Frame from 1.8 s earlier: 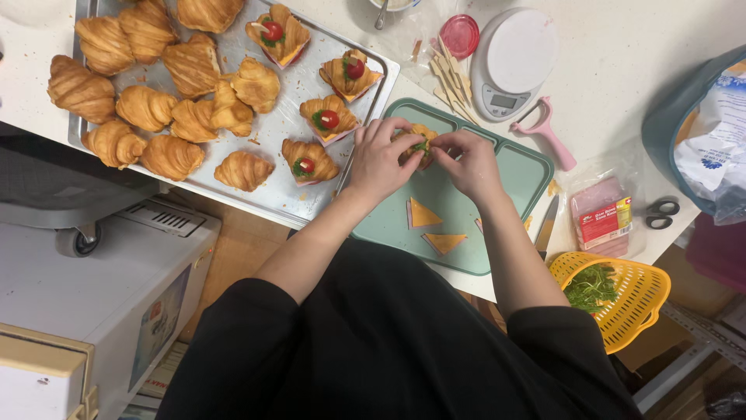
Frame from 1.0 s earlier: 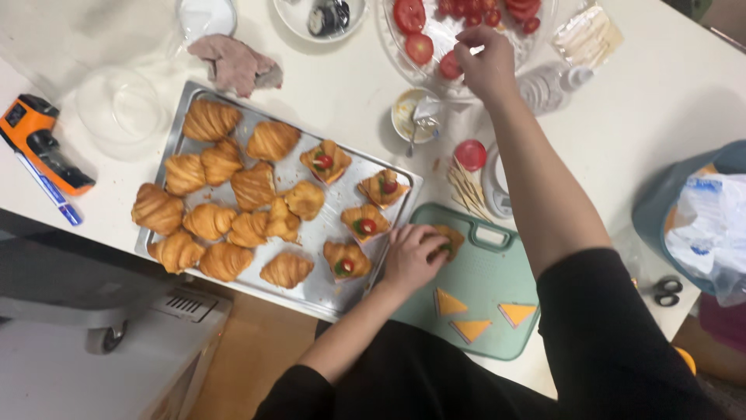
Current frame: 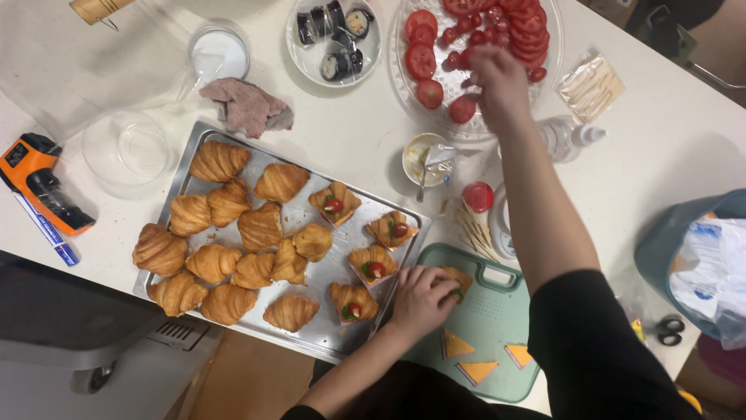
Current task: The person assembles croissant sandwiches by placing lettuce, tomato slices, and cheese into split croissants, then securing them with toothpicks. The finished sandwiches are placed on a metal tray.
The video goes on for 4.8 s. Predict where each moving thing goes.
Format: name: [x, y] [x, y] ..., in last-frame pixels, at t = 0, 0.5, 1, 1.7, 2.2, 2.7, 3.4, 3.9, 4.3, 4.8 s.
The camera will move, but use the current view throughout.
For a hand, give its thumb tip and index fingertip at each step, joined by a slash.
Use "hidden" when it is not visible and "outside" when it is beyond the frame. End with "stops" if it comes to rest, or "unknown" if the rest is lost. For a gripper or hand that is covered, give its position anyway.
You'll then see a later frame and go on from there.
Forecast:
red cherry tomato: hidden [486, 282] [462, 286] stops
left hand: [455, 298]/[456, 286] [448, 294]/[450, 283] [452, 298]/[454, 284] [449, 290]/[446, 288] [450, 292]/[444, 291] [434, 288]/[436, 277] [422, 270]/[421, 267] [458, 301]/[463, 280] [451, 293]/[450, 286] [449, 286]/[449, 278]
right hand: [478, 60]/[472, 52] [488, 288]/[489, 271] [461, 295]/[463, 279] stops

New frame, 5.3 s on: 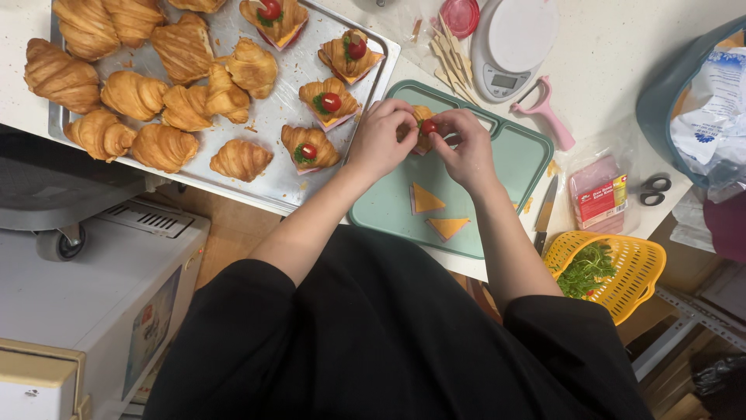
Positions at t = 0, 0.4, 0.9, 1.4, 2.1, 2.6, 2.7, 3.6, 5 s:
flat wooden pick: hidden hidden hidden hidden hidden hidden [477, 96] [456, 120] [448, 127]
left hand: [414, 130]/[411, 127] [412, 125]/[414, 117] [420, 135]/[422, 116] [421, 141]/[427, 119] stops
right hand: [431, 135]/[433, 121] [433, 134]/[431, 121] [432, 135]/[436, 120] [429, 136]/[439, 115] [479, 82]/[487, 81] [470, 99]/[478, 101] [485, 104]/[491, 100] [447, 128]/[446, 124] [442, 131]/[439, 127]

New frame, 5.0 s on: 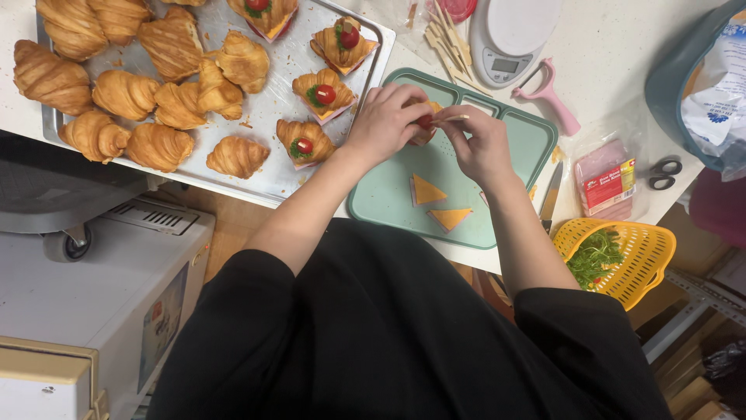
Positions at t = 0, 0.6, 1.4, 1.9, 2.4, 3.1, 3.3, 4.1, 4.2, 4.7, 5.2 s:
croissant sandwich with ham and cheese: [423, 124] [423, 124] [422, 122] [420, 122] [420, 124] [422, 125] [420, 125] [420, 119] [420, 119] [421, 127] [461, 193]
red cherry tomato: [425, 120] [426, 121] [425, 120] [423, 121] [422, 122] [423, 123] [422, 122] [426, 122] [426, 122] [430, 126] [475, 170]
flat wooden pick: [450, 119] [449, 122] [448, 123] [443, 123] [439, 123] [436, 127] [436, 127] [436, 124] [436, 124] [442, 124] [494, 154]
left hand: [419, 131]/[428, 114] [421, 129]/[427, 117] [416, 134]/[426, 107] [420, 132]/[427, 115] [416, 132]/[427, 116] [418, 133]/[426, 119] [418, 134]/[427, 118] [399, 149]/[416, 90] [394, 142]/[414, 88] [399, 141]/[417, 98] [423, 207]/[445, 157]
right hand: [444, 123]/[441, 118] [441, 124]/[437, 118] [440, 127]/[440, 120] [433, 126]/[433, 119] [433, 129]/[433, 121] [432, 132]/[432, 124] [433, 132]/[432, 124] [442, 147]/[452, 98] [446, 150]/[449, 103] [442, 143]/[441, 107] [479, 214]/[486, 175]

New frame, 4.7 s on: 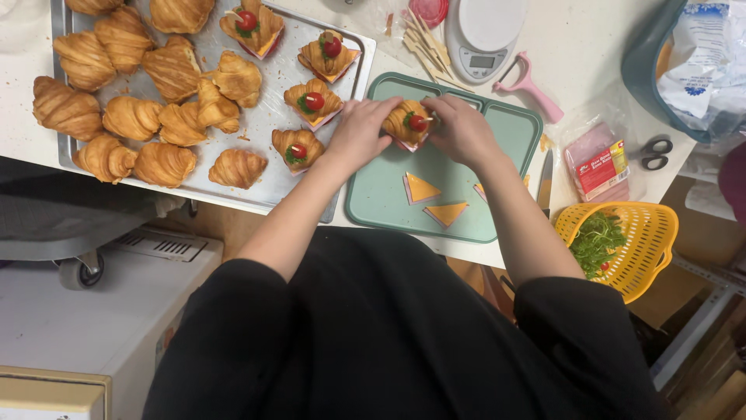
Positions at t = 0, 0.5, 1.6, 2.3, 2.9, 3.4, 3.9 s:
croissant sandwich with ham and cheese: [408, 124] [447, 166] [480, 196] [476, 192] [473, 194] [467, 188] [427, 180]
red cherry tomato: [416, 123] [458, 145] [490, 175] [490, 177] [484, 189] [478, 191] [427, 175]
flat wooden pick: [427, 119] [472, 128] [502, 159] [504, 166] [496, 185] [490, 194] [431, 171]
left hand: [390, 140]/[400, 97] [416, 185]/[429, 138] [452, 224]/[456, 193] [445, 218]/[453, 183] [446, 218]/[456, 191] [436, 204]/[452, 179] [414, 189]/[418, 168]
right hand: [429, 137]/[424, 103] [469, 188]/[469, 150] [506, 206]/[516, 174] [503, 206]/[513, 172] [519, 191]/[514, 178] [519, 180]/[507, 169] [472, 167]/[452, 164]

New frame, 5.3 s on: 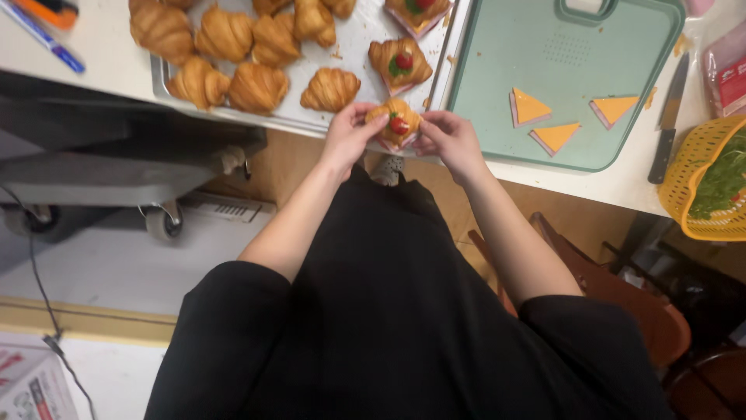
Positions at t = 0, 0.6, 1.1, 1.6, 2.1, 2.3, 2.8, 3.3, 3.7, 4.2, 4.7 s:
croissant sandwich with ham and cheese: [394, 124] [384, 111] [401, 112] stops
red cherry tomato: [397, 124] [384, 116] [404, 116] stops
flat wooden pick: [400, 126] [386, 120] [405, 118] stops
left hand: [385, 117]/[380, 108] [375, 112]/[362, 109] [363, 133]/[362, 128] [555, 173]/[553, 163] [632, 137]/[626, 131] [637, 132]/[632, 126] [633, 131]/[642, 109] [643, 132]/[649, 111] [647, 135]/[651, 114] [627, 129]/[632, 107] [621, 138]/[626, 114]
right hand: [423, 122]/[418, 119] [409, 117]/[413, 104] [488, 146]/[486, 137] [655, 148]/[651, 140] [665, 132]/[651, 122] [666, 132]/[658, 121] [641, 160]/[665, 121] [649, 161]/[676, 119] [633, 156]/[663, 116] [628, 155]/[664, 113] [625, 153]/[642, 122]

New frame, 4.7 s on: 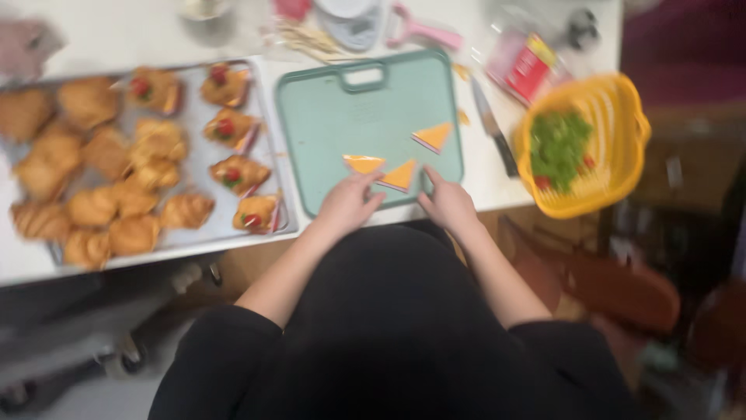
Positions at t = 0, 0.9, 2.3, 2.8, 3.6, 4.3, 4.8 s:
small plain croissant: [186, 211] [177, 205] [401, 192] [426, 176] [438, 170] [480, 184] [475, 184]
green lettuce leaves: [559, 148] [559, 148] [559, 148] [559, 148] [559, 148] [559, 148] [570, 166]
left hand: [383, 197]/[383, 176] [144, 228]/[141, 194] [409, 193]/[412, 172] [448, 175]/[443, 148] [476, 166]/[462, 142] [527, 181]/[508, 160] [521, 181]/[501, 159]
right hand: [423, 196]/[429, 165] [186, 241]/[182, 230] [413, 225]/[437, 195] [443, 205]/[473, 180] [566, 140]/[562, 132] [596, 157]/[592, 148] [593, 174]/[583, 138]

